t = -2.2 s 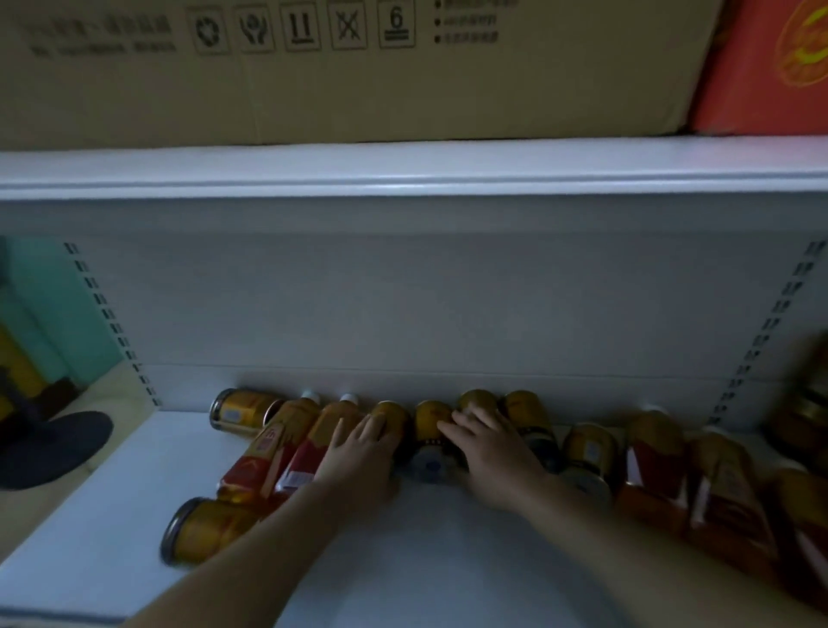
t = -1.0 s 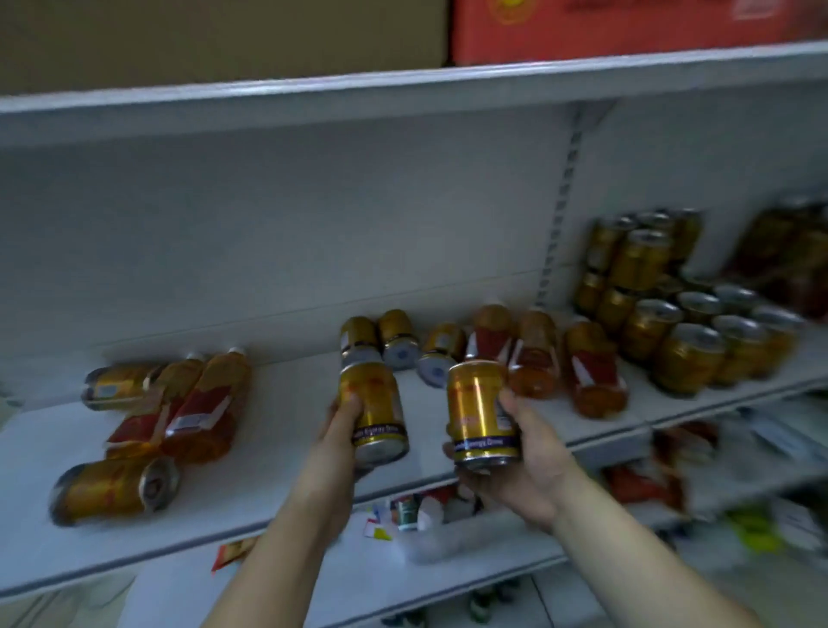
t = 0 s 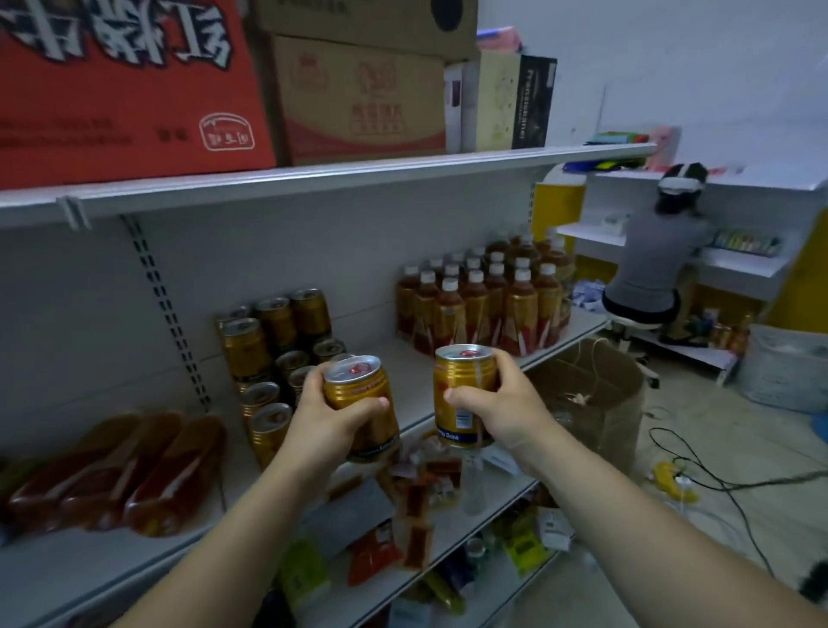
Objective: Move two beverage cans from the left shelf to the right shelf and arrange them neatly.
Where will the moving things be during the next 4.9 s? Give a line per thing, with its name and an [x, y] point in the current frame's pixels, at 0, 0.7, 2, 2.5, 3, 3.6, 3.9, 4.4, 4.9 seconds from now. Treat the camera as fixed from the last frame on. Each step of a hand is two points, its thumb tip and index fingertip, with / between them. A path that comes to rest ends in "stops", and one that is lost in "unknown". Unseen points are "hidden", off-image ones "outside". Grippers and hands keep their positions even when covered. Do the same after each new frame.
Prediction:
gold beverage can: [361, 407] [247, 367] [254, 357] stops
gold beverage can: [464, 394] [309, 324] [285, 322] stops
gold beverage can: outside outside outside outside outside outside outside [321, 430] [290, 319]
gold beverage can: outside outside outside outside outside outside outside [433, 445] [383, 337]
left hand: [385, 398]/[351, 358] [270, 366]/[239, 342] outside outside outside outside outside [318, 401]/[305, 382] [309, 317]/[269, 279]
right hand: [442, 391]/[461, 353] [298, 341]/[304, 314] [2, 466]/[54, 422] outside outside outside outside [407, 415]/[421, 403] [357, 333]/[376, 306]

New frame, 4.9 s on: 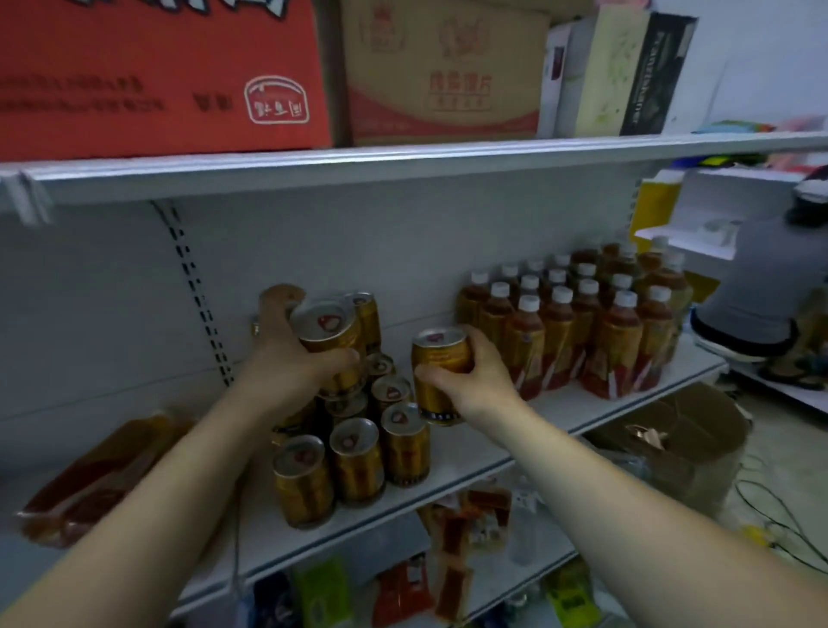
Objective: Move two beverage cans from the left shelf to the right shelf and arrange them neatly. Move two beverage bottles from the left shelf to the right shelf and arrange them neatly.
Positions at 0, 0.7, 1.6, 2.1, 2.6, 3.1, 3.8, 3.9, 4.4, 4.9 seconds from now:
gold beverage can: [330, 344] [343, 367] stops
gold beverage can: [444, 373] [374, 333] stops
amber drink bottle with red and gold label: outside outside outside outside outside outside outside outside [277, 484] [506, 375]
amber drink bottle with red and gold label: outside outside outside outside outside outside outside outside [403, 544] [618, 419]
left hand: [354, 344]/[309, 291] [364, 372]/[321, 321] outside outside outside outside outside outside [281, 501]/[288, 445] [527, 367]/[505, 344]
right hand: [412, 367]/[438, 331] [364, 350]/[357, 319] [58, 442]/[97, 396] outside outside outside outside outside [358, 479]/[418, 439] [586, 376]/[637, 353]

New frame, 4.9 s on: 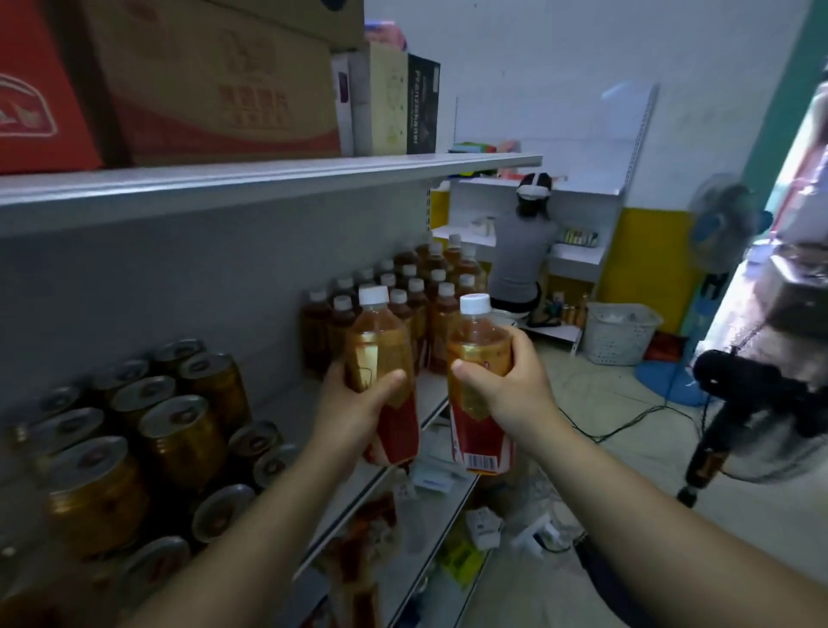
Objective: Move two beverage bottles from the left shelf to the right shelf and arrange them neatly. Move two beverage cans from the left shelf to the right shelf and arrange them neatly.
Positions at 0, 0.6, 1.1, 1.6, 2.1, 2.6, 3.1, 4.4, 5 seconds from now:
amber drink bottle with red and gold label: [383, 381] [394, 385] [399, 386] [405, 367] [405, 361] [412, 360] stops
amber drink bottle with red and gold label: [480, 387] [440, 351] [434, 344] stops
left hand: [400, 368]/[373, 352] [419, 394]/[387, 370] [427, 397]/[380, 369] [444, 376]/[390, 362] [446, 367]/[394, 355] [423, 371]/[368, 360] outside unknown
right hand: [450, 361]/[481, 330] [424, 350]/[426, 324] [434, 344]/[429, 307] [442, 303]/[422, 272] [443, 304]/[423, 279] [440, 296]/[423, 275] [200, 472]/[185, 425] unknown

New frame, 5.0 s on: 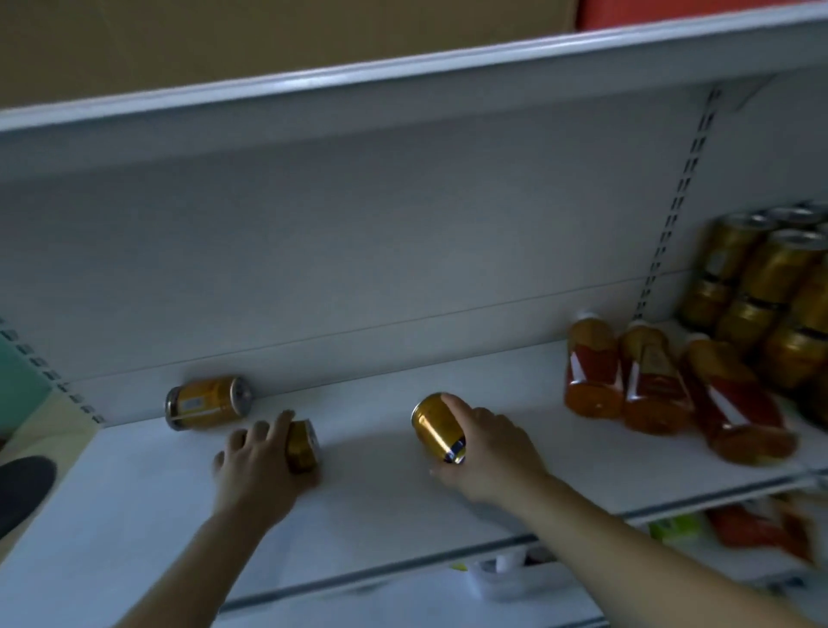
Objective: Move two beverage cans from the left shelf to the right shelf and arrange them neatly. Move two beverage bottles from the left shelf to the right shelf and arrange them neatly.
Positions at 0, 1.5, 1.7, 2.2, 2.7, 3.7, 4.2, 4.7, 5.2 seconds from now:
gold beverage can: [290, 448] outside outside outside outside outside outside stops
gold beverage can: [442, 429] outside outside outside outside outside stops
amber drink bottle with red and gold label: [593, 366] [593, 366] [593, 366] [593, 366] [593, 366] [593, 366] [594, 355] [512, 384] [492, 395]
amber drink bottle with red and gold label: [653, 378] [653, 378] [653, 378] [653, 378] [653, 378] [653, 378] [651, 391] [600, 387] [636, 356]
left hand: [321, 466]/[286, 405] outside outside outside outside [724, 442]/[640, 391] [647, 374]/[597, 355] [545, 389]/[502, 351] [530, 403]/[506, 392]
right hand: [429, 462]/[442, 386] outside outside outside outside [799, 302]/[748, 257] [662, 355]/[653, 326] [585, 373]/[582, 321] [624, 366]/[628, 309]

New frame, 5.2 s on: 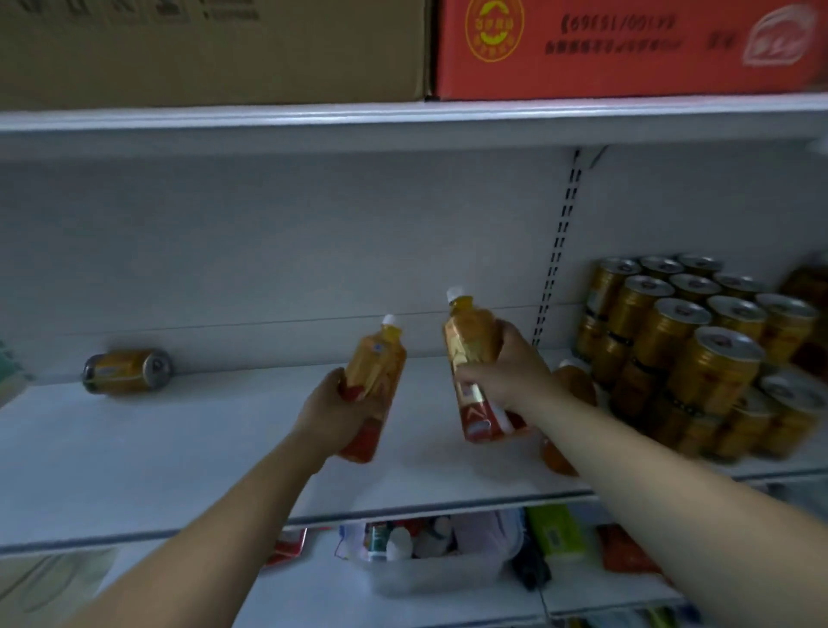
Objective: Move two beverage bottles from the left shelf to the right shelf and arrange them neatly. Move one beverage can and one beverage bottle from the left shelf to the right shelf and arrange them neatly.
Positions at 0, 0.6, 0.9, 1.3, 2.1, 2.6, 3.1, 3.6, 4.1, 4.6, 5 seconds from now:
amber drink bottle with red and gold label: [370, 391] [786, 422] outside outside [819, 359] outside [822, 325] [788, 287] [774, 275] hidden hidden
amber drink bottle with red and gold label: [480, 368] outside outside outside outside outside outside [819, 338] [796, 328] [808, 327] [808, 327]
left hand: [381, 398]/[368, 387] outside/[811, 401] outside outside outside/[822, 341] outside outside/[827, 364] outside/[783, 332] outside/[766, 325] outside [761, 489]/[683, 411]
right hand: [456, 373]/[479, 327] outside outside outside outside outside outside outside outside outside [801, 332]/[738, 285]

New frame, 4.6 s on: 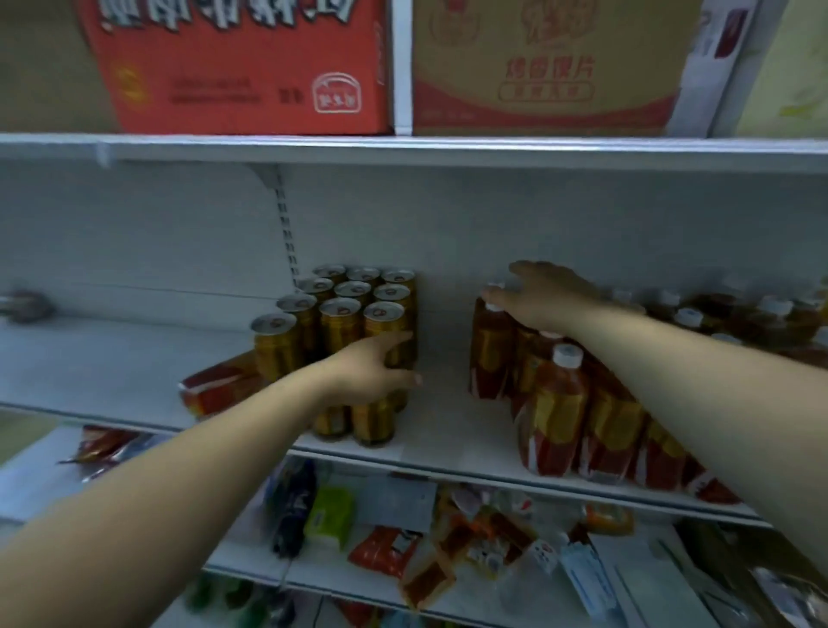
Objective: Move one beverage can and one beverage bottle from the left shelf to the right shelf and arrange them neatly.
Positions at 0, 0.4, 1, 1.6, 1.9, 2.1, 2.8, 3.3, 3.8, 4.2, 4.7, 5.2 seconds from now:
gold beverage can: [23, 307] [23, 307] [23, 307] [23, 307] [17, 305] [28, 307] [81, 333] [188, 433] [385, 437] [442, 417] [431, 426] [408, 440]
amber drink bottle with red and gold label: [222, 385] [222, 385] [232, 374] [129, 347] [134, 343] [126, 336] [118, 335] [246, 481] [476, 525] [513, 416] [496, 417] [474, 376]
left hand: [421, 374]/[408, 325] [160, 407]/[172, 354] [36, 403]/[47, 366] [11, 347]/[10, 321] outside/[10, 290] [6, 326]/[30, 289] [50, 336]/[75, 307] [145, 444]/[181, 396] [371, 463]/[380, 426] [436, 430]/[437, 396] [438, 439]/[427, 403] [417, 457]/[398, 412]
right hand: [477, 286]/[509, 266] [212, 300]/[260, 273] [165, 365]/[216, 354] [82, 342]/[140, 312] [103, 336]/[139, 311] [91, 333]/[125, 312] [77, 332]/[92, 303] [152, 451]/[212, 424] [400, 486]/[489, 476] [462, 403]/[522, 372] [467, 419]/[526, 375] [461, 378]/[510, 342]

